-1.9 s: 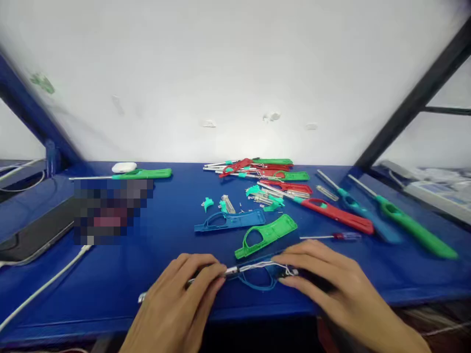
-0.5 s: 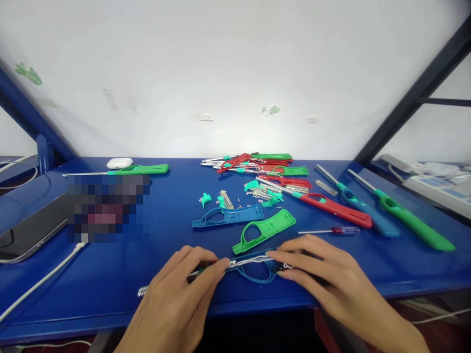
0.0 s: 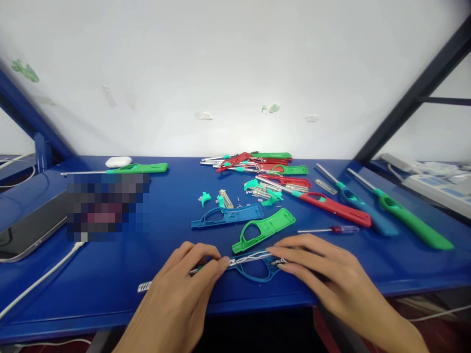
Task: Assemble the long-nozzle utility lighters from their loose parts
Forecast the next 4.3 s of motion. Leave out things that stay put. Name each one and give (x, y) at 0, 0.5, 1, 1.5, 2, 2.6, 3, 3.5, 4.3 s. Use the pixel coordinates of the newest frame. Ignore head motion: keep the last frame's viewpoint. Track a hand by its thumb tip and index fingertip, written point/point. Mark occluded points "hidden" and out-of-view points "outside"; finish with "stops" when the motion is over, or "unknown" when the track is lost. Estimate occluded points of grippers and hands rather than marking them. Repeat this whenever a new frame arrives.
left hand: (206, 266)/(230, 267) (203, 266)/(232, 260) (203, 266)/(232, 261) (190, 279)/(237, 261) (192, 280)/(234, 264) (197, 272)/(238, 261) (199, 272)/(238, 261) (197, 268)/(235, 260) (200, 268)/(234, 252)
right hand: (288, 265)/(268, 254) (288, 263)/(264, 252) (284, 263)/(263, 256) (284, 262)/(264, 253) (287, 257)/(277, 254) (286, 259)/(277, 261) (284, 257)/(275, 262) (290, 261)/(280, 265) (290, 262)/(277, 266)

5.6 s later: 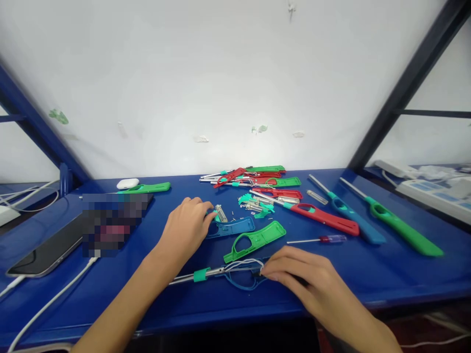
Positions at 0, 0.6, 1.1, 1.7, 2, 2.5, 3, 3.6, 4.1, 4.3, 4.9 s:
blue lighter half-shell with metal nozzle and wires: (235, 269) (236, 269) (237, 269) (243, 269) (246, 269) stops
teal plastic trigger: (216, 217) (223, 218) (239, 237) (238, 259) (243, 270) (253, 275) (255, 277) (256, 280) (257, 283) stops
left hand: (212, 211)/(213, 212) (221, 210)/(212, 220) (242, 235)/(237, 242) (243, 251)/(238, 251) (244, 272)/(239, 281) (252, 274)/(246, 282) (241, 280)/(255, 258) (240, 282)/(258, 266) (244, 279)/(259, 276) (243, 281)/(259, 278) (246, 281)/(260, 274)
right hand: (270, 272)/(260, 277) (271, 271)/(259, 276) (271, 271)/(259, 276) (275, 272)/(260, 275) (279, 269)/(267, 272) (280, 274)/(271, 284) (278, 266)/(279, 277) (275, 266)/(278, 280) (277, 267)/(282, 283) (277, 273)/(283, 290) (275, 273)/(279, 286)

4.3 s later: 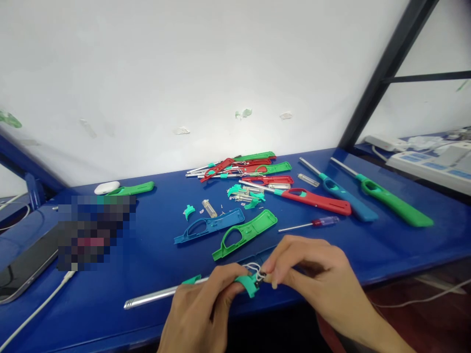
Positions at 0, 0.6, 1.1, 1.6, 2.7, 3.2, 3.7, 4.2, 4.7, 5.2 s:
blue lighter half-shell with metal nozzle and wires: (235, 272) (234, 271) (234, 272) (234, 271) (232, 271) (229, 268) stops
teal plastic trigger: (247, 284) (248, 283) (248, 286) (249, 280) (248, 269) (245, 267) (242, 267) stops
left hand: (233, 280)/(249, 275) (234, 281)/(249, 271) (229, 281)/(249, 274) (240, 289)/(243, 276) (217, 275)/(229, 254) (214, 270)/(223, 268) (213, 269)/(224, 267) (207, 269)/(224, 268) (208, 268)/(218, 278) (215, 271)/(231, 260)
right hand: (266, 269)/(270, 289) (264, 269)/(267, 284) (261, 271)/(267, 288) (265, 272)/(257, 274) (257, 273)/(248, 270) (254, 271)/(247, 268) (249, 272)/(242, 270) (255, 271)/(241, 272) stops

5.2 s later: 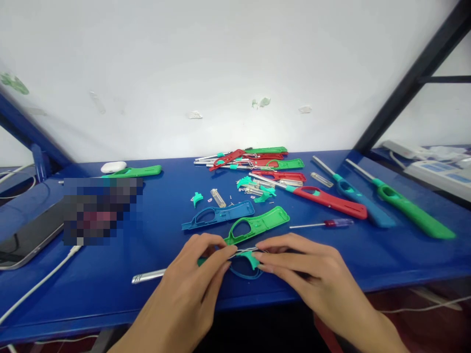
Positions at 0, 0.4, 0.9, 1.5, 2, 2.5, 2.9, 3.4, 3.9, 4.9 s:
left hand: (224, 259)/(241, 251) (231, 256)/(244, 256) (221, 259)/(242, 260) (221, 258)/(241, 259) (219, 260)/(242, 259) (220, 262)/(241, 261) (220, 263)/(240, 259) (231, 259)/(240, 257) (231, 257)/(241, 258) (211, 262)/(241, 254)
right hand: (266, 264)/(251, 262) (267, 263)/(251, 261) (278, 252)/(267, 244) (278, 247)/(266, 258) (271, 248)/(268, 256) (268, 251)/(263, 258) (261, 274)/(267, 255) (260, 267)/(266, 251) (257, 260)/(255, 250) (262, 255)/(261, 262)

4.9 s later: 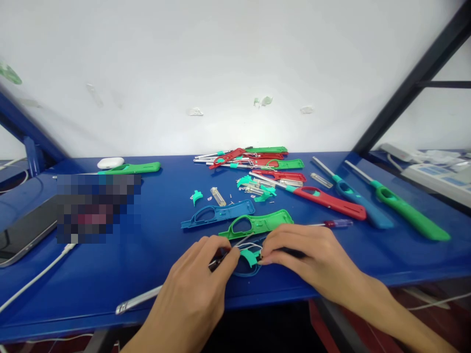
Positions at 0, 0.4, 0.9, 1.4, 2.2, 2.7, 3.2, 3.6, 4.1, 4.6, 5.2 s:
blue lighter half-shell with metal nozzle and wires: (241, 255) (240, 256) (243, 257) (244, 258) (246, 259) (248, 260) (249, 259) (252, 259) (254, 253) stops
teal plastic trigger: (251, 257) (253, 257) (255, 263) (254, 263) (253, 265) (253, 266) (254, 264) (256, 263) (260, 255) (260, 257) (259, 259)
left hand: (211, 261)/(241, 253) (220, 260)/(250, 250) (236, 265)/(256, 262) (248, 268)/(252, 265) (245, 278)/(253, 267) (248, 279)/(252, 269) (245, 279)/(253, 272) (255, 273)/(250, 279) (254, 266)/(253, 261) (253, 255)/(253, 256) (246, 252)/(253, 255)
right hand: (263, 255)/(261, 261) (273, 257)/(264, 261) (264, 258)/(270, 264) (267, 259)/(271, 267) (278, 265)/(267, 269) (296, 284)/(265, 278) (272, 266)/(260, 260) (272, 262)/(262, 266) (276, 258)/(263, 251) stops

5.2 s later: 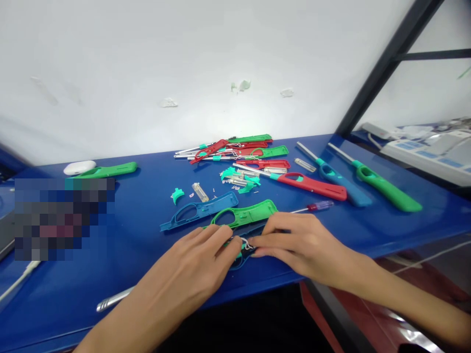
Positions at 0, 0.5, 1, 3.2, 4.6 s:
right hand: (257, 251)/(247, 247) (256, 249)/(248, 248) (255, 252)/(249, 250) (259, 241)/(250, 247) (258, 248)/(250, 250)

